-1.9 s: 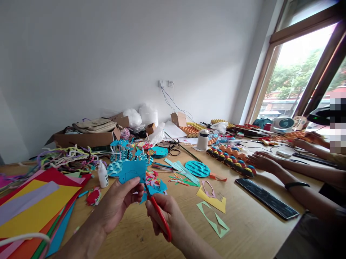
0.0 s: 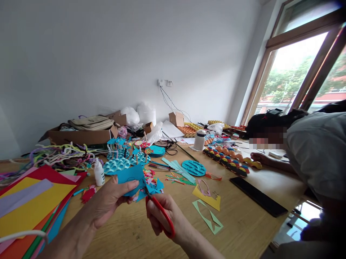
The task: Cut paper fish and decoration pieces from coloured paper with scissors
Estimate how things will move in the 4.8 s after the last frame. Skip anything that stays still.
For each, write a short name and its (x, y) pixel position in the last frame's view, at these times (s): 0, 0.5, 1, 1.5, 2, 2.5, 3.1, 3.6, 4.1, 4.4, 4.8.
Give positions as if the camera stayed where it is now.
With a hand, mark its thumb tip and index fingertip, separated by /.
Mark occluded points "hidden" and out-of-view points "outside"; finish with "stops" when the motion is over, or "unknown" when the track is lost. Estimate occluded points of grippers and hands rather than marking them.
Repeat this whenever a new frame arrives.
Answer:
red-handled scissors: (157, 206) (158, 205) (159, 206) (159, 204) (160, 207) (160, 206) (161, 209) (163, 203) (161, 173) (156, 172) (153, 175)
blue paper piece with fish outline: (131, 178) (132, 179) (133, 180) (136, 180) (138, 181) (138, 181) (140, 183) (144, 182) (143, 180) (142, 170) (137, 168)
left hand: (141, 181)/(135, 183) (142, 181)/(136, 184) (142, 183)/(138, 185) (146, 182)/(141, 185) (148, 182)/(147, 182) (149, 182)/(147, 183) (153, 184)/(149, 188) (154, 183)/(151, 186) (149, 188)/(145, 190) (138, 173)/(137, 177) (139, 176)/(136, 182)
right hand: (148, 200)/(151, 218) (149, 199)/(151, 216) (147, 200)/(152, 218) (151, 198)/(153, 215) (152, 195)/(150, 213) (152, 194)/(152, 214) (154, 196)/(151, 214) (156, 191)/(154, 210) (151, 181)/(155, 175) (147, 176)/(151, 171) (144, 173)/(148, 177)

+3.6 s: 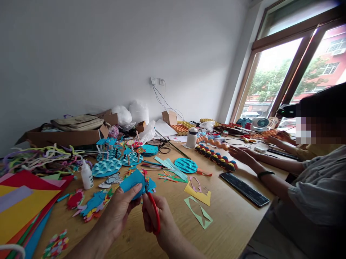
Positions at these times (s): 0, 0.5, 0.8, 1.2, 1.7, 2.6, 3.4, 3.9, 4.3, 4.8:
red-handled scissors: (152, 203) (151, 173) (146, 172) (143, 175) (134, 199) (137, 198) (139, 201) stops
blue paper piece with fish outline: (133, 183) (132, 181) (131, 171) (126, 169) (118, 163) (122, 166) (124, 168) (124, 169) stops
left hand: (143, 183)/(140, 186) (138, 189)/(134, 191) (126, 174)/(126, 178) (128, 177)/(124, 183) (121, 172)/(119, 175) (125, 174)/(125, 176) (125, 178)/(126, 178) (124, 178)/(123, 180) stops
right hand: (144, 192)/(143, 211) (140, 181)/(145, 175) (136, 177)/(141, 171) (133, 174)/(137, 177) (125, 193)/(129, 205) (126, 193)/(130, 204) (127, 197)/(133, 206) (126, 198)/(134, 208) stops

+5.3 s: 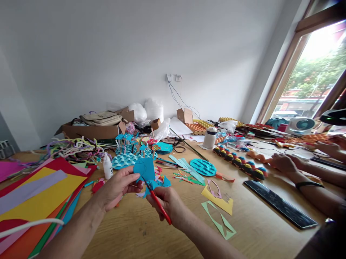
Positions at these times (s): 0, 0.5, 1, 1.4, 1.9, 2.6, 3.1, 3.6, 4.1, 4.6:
red-handled scissors: (156, 200) (157, 200) (157, 203) (158, 200) (159, 202) (161, 203) (162, 205) (162, 206) (163, 209) (162, 210)
blue paper piece with fish outline: (144, 169) (145, 169) (144, 171) (144, 168) (143, 168) (145, 171) (146, 172) (145, 174) (144, 177) (143, 178)
left hand: (143, 174)/(143, 176) (144, 175)/(142, 177) (142, 175)/(139, 173) (145, 175)/(140, 175) (149, 175)/(139, 185) (153, 179)/(144, 187) (154, 180)/(144, 187) (152, 181)/(142, 188) (149, 184)/(139, 187) (147, 181)/(141, 185)
right hand: (146, 196)/(155, 207) (147, 196)/(155, 206) (146, 199)/(155, 209) (152, 189)/(150, 207) (154, 191)/(150, 211) (155, 192)/(152, 210) (156, 193)/(156, 213) (154, 195)/(157, 216) (152, 198)/(155, 216) (151, 202)/(152, 218)

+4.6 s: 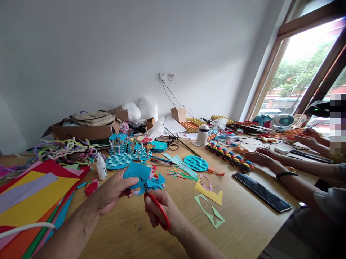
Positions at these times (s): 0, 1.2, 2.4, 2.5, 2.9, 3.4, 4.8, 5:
blue paper piece with fish outline: (137, 175) (135, 179) (146, 177) stops
left hand: (141, 178)/(136, 182) (137, 182)/(133, 184) (148, 178)/(150, 173) (149, 179)/(151, 175) (149, 178)/(148, 175) (150, 179)/(150, 175) (147, 179)/(145, 184) (147, 179)/(146, 182)
right hand: (145, 197)/(147, 213) (144, 202)/(147, 218) (155, 192)/(149, 210) (155, 192)/(149, 211) (153, 194)/(149, 211) stops

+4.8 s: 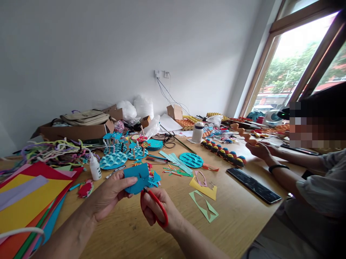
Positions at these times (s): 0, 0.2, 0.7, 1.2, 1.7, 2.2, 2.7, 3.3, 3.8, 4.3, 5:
blue paper piece with fish outline: (137, 178) (136, 178) (138, 175) (139, 174) (130, 169) (132, 174) (134, 176) (135, 175) (132, 172) (133, 174) (134, 176)
left hand: (140, 178)/(137, 183) (139, 178)/(138, 181) (138, 173)/(138, 170) (141, 172)/(144, 172) (132, 169)/(134, 165) (134, 173)/(139, 168) (136, 173)/(140, 168) (137, 173)/(139, 173) (134, 172)/(135, 170) unknown

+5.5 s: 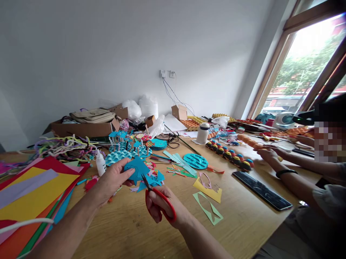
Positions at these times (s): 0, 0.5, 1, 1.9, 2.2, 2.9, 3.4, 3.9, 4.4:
blue paper piece with fish outline: (137, 170) (140, 173) (143, 173) (143, 173) (143, 174) (145, 173) (146, 173) (145, 173) (142, 175)
left hand: (140, 170)/(137, 167) (139, 171)/(140, 169) (144, 174)/(144, 173) (144, 173)/(144, 173) (144, 174)/(144, 173) (146, 172)/(144, 172) (147, 172)/(146, 171) (147, 172)/(147, 173) (145, 174)/(145, 173)

